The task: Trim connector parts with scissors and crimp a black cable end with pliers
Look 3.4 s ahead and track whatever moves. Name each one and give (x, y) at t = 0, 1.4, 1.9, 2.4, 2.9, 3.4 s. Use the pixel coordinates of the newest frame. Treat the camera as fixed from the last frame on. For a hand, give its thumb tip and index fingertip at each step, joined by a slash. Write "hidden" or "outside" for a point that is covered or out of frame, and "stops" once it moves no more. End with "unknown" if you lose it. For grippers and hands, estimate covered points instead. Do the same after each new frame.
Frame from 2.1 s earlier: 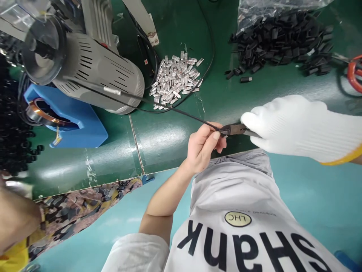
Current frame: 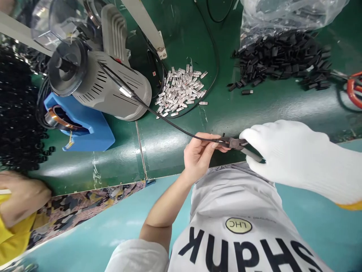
black cable with metal plugs: (152, 111) (161, 106) (161, 107) (154, 115) (142, 142) (143, 141)

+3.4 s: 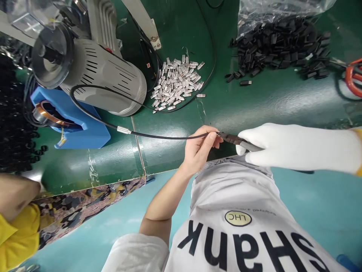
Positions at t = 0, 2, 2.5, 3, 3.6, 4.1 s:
black cable with metal plugs: (139, 134) (140, 143) (141, 144) (139, 142) (141, 133) (139, 148)
left hand: (214, 136)/(221, 135) (216, 140)/(221, 138) (216, 142)/(222, 138) (225, 141)/(222, 137) (225, 143)/(223, 138) (220, 140)/(220, 136)
right hand: (252, 151)/(256, 148) (273, 137)/(275, 137) (273, 140)/(270, 141) (263, 144)/(263, 143) (257, 150)/(260, 150) unknown

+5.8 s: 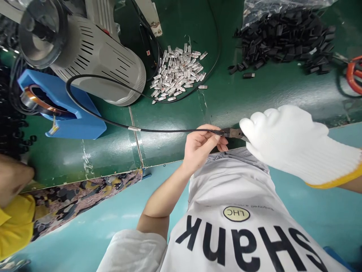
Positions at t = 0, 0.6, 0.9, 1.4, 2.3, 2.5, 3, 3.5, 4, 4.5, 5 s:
black cable with metal plugs: (144, 130) (146, 113) (147, 106) (153, 99) (158, 99) (152, 106) (147, 114) (162, 88) (166, 91) (169, 85) (174, 80)
green-handled pliers: (244, 136) (255, 142) (246, 143) (248, 142) (246, 148) (246, 143) (247, 148) (246, 148) (250, 151) (253, 152) (253, 155)
left hand: (222, 135)/(221, 133) (222, 136)/(221, 135) (215, 134)/(217, 136) (215, 131)/(216, 134) (217, 134)/(219, 136) (219, 133)/(220, 142) (220, 128)/(212, 145) (229, 140)/(222, 141) (230, 140)/(223, 143) (229, 139)/(222, 144) (233, 143)/(223, 145)
right hand: (255, 136)/(255, 138) (251, 154)/(252, 159) (246, 146)/(254, 145) (255, 143)/(259, 139) (243, 153)/(253, 156) (248, 145)/(255, 144) (245, 151)/(254, 153) (246, 149)/(253, 149) (245, 158)/(255, 160) (248, 169)/(248, 169) (248, 170)/(247, 172)

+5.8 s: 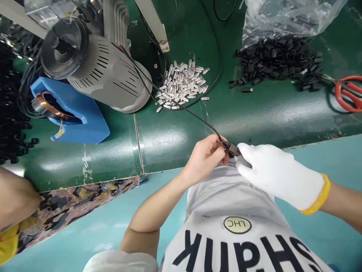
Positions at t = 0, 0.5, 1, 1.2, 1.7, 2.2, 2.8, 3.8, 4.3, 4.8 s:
black cable with metal plugs: (173, 101) (197, 92) (197, 89) (197, 89) (190, 88) (177, 93) (179, 86) (164, 101) (165, 98) (169, 100)
green-handled pliers: (242, 159) (242, 157) (243, 154) (242, 153) (243, 148) (243, 151) (245, 153) (247, 154) (242, 156) (241, 158)
left hand: (225, 149)/(228, 149) (229, 152)/(228, 136) (228, 148)/(225, 136) (225, 148)/(225, 135) (220, 144)/(209, 135) (227, 142)/(218, 142) (227, 144)/(221, 143) (220, 134)/(213, 151) (217, 137)/(210, 152) (219, 138)/(210, 153)
right hand: (244, 162)/(248, 161) (240, 161)/(248, 163) (239, 159)/(245, 163) (240, 159)/(246, 160) (243, 151)/(248, 151) (244, 150)/(250, 151) (242, 157)/(248, 158) (246, 163)/(252, 165) (244, 155)/(247, 152) (239, 161)/(246, 164)

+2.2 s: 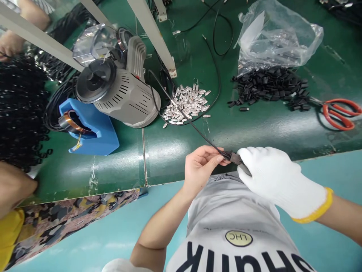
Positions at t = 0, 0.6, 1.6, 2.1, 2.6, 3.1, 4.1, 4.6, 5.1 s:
black cable with metal plugs: (184, 115) (185, 109) (172, 122) (174, 119) (176, 121) (177, 121) (177, 124) (183, 119) (183, 118)
green-handled pliers: (243, 165) (244, 167) (246, 168) (242, 170) (241, 172) (248, 183) (249, 187) (244, 180) (248, 181)
left hand: (226, 157)/(219, 157) (226, 159)/(221, 157) (220, 150)/(214, 165) (218, 152)/(212, 166) (219, 153)/(211, 167) (218, 153)/(212, 166) (221, 160)/(219, 167) (230, 170)/(225, 165) (230, 169)/(225, 164)
right hand: (244, 164)/(249, 165) (241, 171)/(248, 172) (245, 176)/(252, 179) (244, 169)/(246, 166) (238, 175)/(246, 178) (240, 195)/(236, 197) (244, 197)/(237, 201) (239, 186)/(241, 188) (241, 196)/(237, 196)

